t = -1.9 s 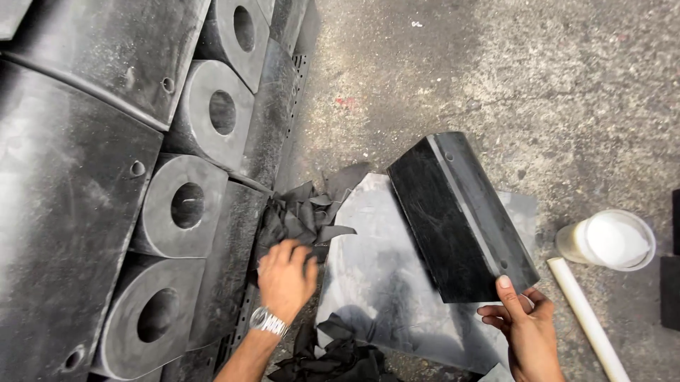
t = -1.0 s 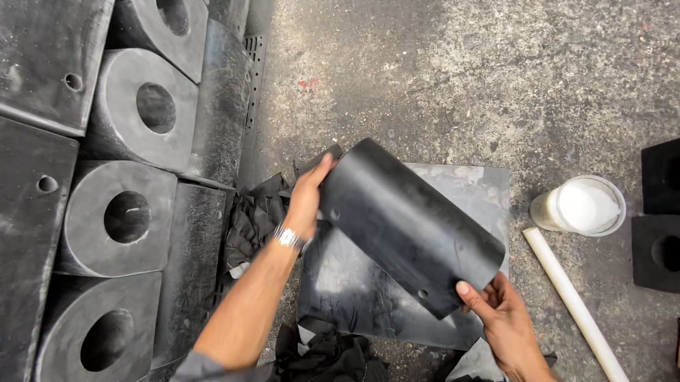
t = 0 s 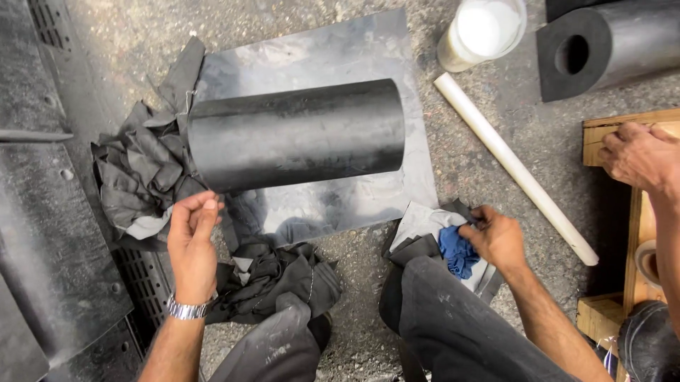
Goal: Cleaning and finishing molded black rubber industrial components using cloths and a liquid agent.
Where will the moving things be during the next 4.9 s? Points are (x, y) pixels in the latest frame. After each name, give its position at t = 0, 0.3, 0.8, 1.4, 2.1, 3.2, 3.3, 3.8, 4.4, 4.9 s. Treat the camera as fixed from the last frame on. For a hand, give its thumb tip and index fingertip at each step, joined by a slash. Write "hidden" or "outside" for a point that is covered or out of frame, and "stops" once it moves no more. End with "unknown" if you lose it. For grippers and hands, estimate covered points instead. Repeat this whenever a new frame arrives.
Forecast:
blue cloth: (458, 251) (483, 209) (479, 218) (521, 249) (352, 227) (362, 225) (369, 217) (375, 203) (407, 208) (500, 17)
bunch of light grey and dark rags: (438, 240) (467, 226) (477, 221) stops
left hand: (211, 205)/(213, 199) (214, 206)/(223, 205) (224, 208)/(230, 206) (324, 239)/(328, 231) (329, 278)/(356, 227) (325, 212)/(333, 178) (332, 208)/(322, 170) (343, 206)/(355, 203) (360, 215)/(348, 197) (243, 197)/(250, 198)
right hand: (463, 230)/(475, 215) (495, 201)/(517, 184) (454, 248)/(492, 218) (578, 239)/(552, 222) (393, 246)/(381, 198) (412, 205)/(390, 188) (410, 216)/(396, 191) (408, 194)/(394, 165) (428, 165)/(390, 164) (495, 42)/(509, 12)

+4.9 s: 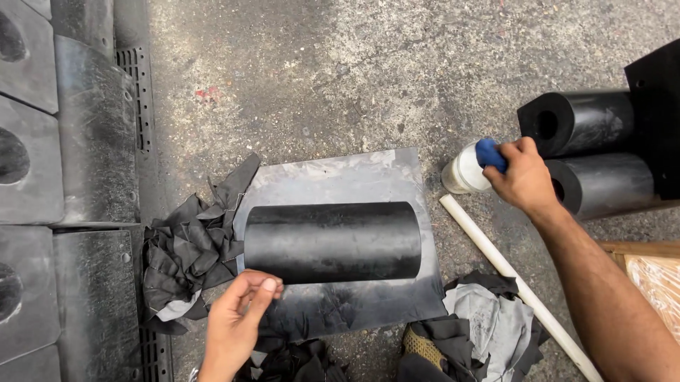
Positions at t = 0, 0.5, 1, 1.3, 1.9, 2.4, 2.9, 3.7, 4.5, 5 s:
black rubber D-shaped component: (333, 242) (333, 242) (333, 242) (333, 242) (351, 250) (351, 253) (349, 247) (343, 249) (333, 290) (347, 312)
blue cloth: (490, 155) (500, 156) (487, 171) (512, 182) (455, 204) (306, 260) (275, 272) (347, 232) (390, 253) (402, 261)
left hand: (274, 287)/(279, 288) (238, 273)/(243, 272) (230, 257)/(231, 249) (223, 254)/(238, 250) (273, 256)/(266, 253) (248, 262)/(282, 256) (242, 278)/(269, 258) (260, 228)/(292, 230) (283, 329)/(287, 295) (287, 334)/(298, 309)
right hand: (487, 171)/(496, 150) (496, 170)/(504, 149) (500, 179)/(487, 169) (530, 178)/(511, 169) (458, 209)/(440, 185) (311, 258)/(305, 235) (289, 265)/(275, 240) (340, 247)/(334, 225) (369, 243)/(369, 220) (396, 252)/(398, 246)

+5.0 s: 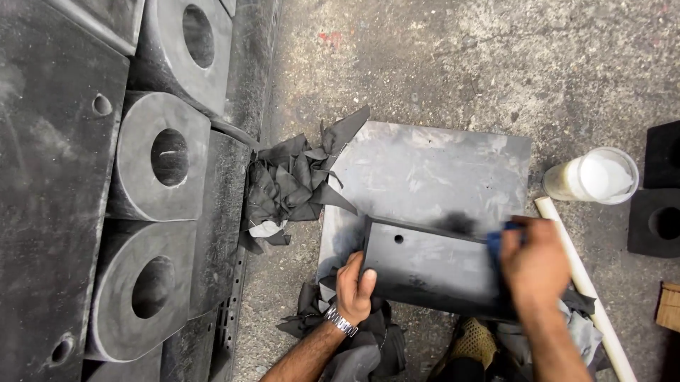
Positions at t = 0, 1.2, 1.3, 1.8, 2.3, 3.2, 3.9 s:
black rubber D-shaped component: (441, 270) (454, 233) (450, 219) (451, 213) (446, 220) (455, 232) (450, 235)
blue cloth: (501, 242) (475, 229) (413, 206) (386, 216) (408, 237) (402, 249) (540, 236)
left hand: (370, 272)/(375, 255) (349, 213)/(360, 218) (338, 210)/(359, 210) (332, 210)/(364, 206) (365, 220)/(370, 224) (356, 219)/(371, 218) (358, 222)/(373, 214)
right hand: (498, 232)/(501, 227) (407, 238)/(410, 219) (378, 237)/(379, 210) (370, 250)/(370, 230) (401, 246)/(404, 231) (400, 280)/(400, 251) (512, 245)/(522, 230)

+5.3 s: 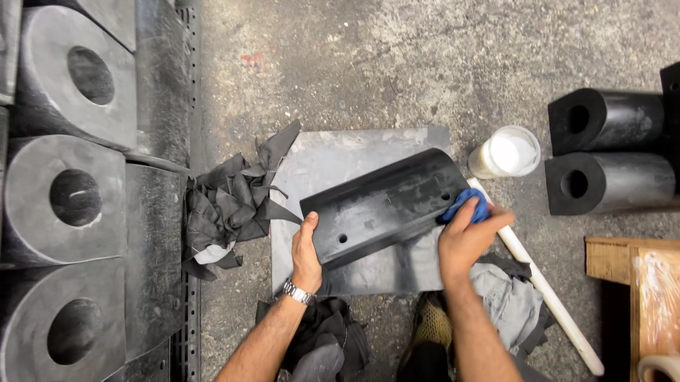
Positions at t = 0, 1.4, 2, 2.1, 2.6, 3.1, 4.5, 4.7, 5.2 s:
black rubber D-shaped component: (385, 209) (395, 217) (388, 233) (387, 235) (389, 224) (385, 212) (342, 183) (338, 193) (409, 241)
blue cloth: (465, 207) (455, 230) (378, 199) (434, 169) (395, 179) (421, 181) (421, 159) (492, 184) (537, 161)
left hand: (309, 221)/(319, 217) (349, 275)/(338, 238) (303, 239)/(316, 235) (301, 239)/(309, 233) (285, 236)/(318, 227) (282, 225)/(314, 217) (298, 214)/(294, 210) (309, 212)/(287, 207) (394, 311)/(403, 259)
right hand: (464, 206)/(480, 212) (450, 227)/(464, 224) (362, 236)/(355, 211) (388, 199)/(387, 176) (347, 211)/(339, 187) (391, 215)/(394, 191) (430, 151)/(435, 144) (520, 158)/(514, 149) (534, 152)/(549, 142)

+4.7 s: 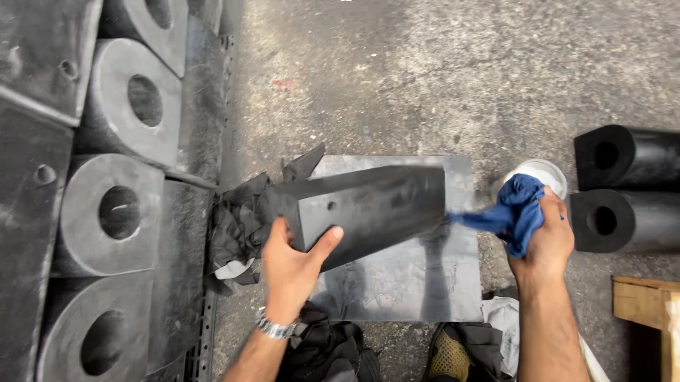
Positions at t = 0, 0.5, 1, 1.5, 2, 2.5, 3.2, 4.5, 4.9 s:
black rubber D-shaped component: (361, 212) (433, 266) (437, 267) (422, 254) (411, 252) (408, 262) (422, 251) (417, 256) (428, 259)
blue cloth: (515, 213) (562, 193) (565, 188) (548, 226) (448, 284) (456, 208) (357, 246) (447, 342) (518, 207)
left hand: (333, 229)/(310, 223) (414, 337)/(426, 284) (438, 338)/(424, 280) (410, 280)/(377, 223) (398, 289)/(363, 223) (395, 296)/(350, 217) (396, 309)/(351, 214) (408, 326)/(351, 215) (405, 330)/(354, 223)
right hand: (546, 189)/(539, 180) (559, 183)/(574, 174) (558, 180)/(574, 171) (532, 217)/(536, 197) (432, 276)/(453, 260) (431, 224)/(455, 210) (368, 254)/(379, 237) (449, 333)/(465, 322) (488, 206)/(519, 195)

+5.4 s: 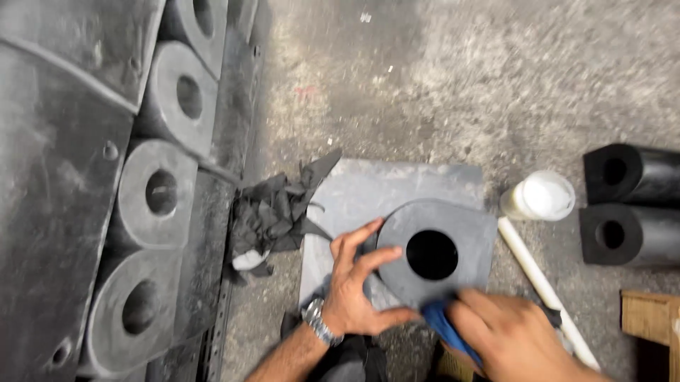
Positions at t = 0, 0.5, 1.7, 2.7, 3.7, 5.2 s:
black rubber D-shaped component: (437, 258) (433, 269) (479, 285) (476, 253) (466, 240) (460, 264)
blue cloth: (448, 327) (559, 300) hidden (486, 213) (490, 252) (467, 252)
left hand: (415, 316)/(393, 245) (425, 331)/(403, 258) (399, 196)/(405, 207) (448, 259)/(448, 198) (413, 212)/(446, 204) (432, 278)/(417, 212)
right hand: (445, 338)/(448, 307) (539, 317)/(560, 300) unknown

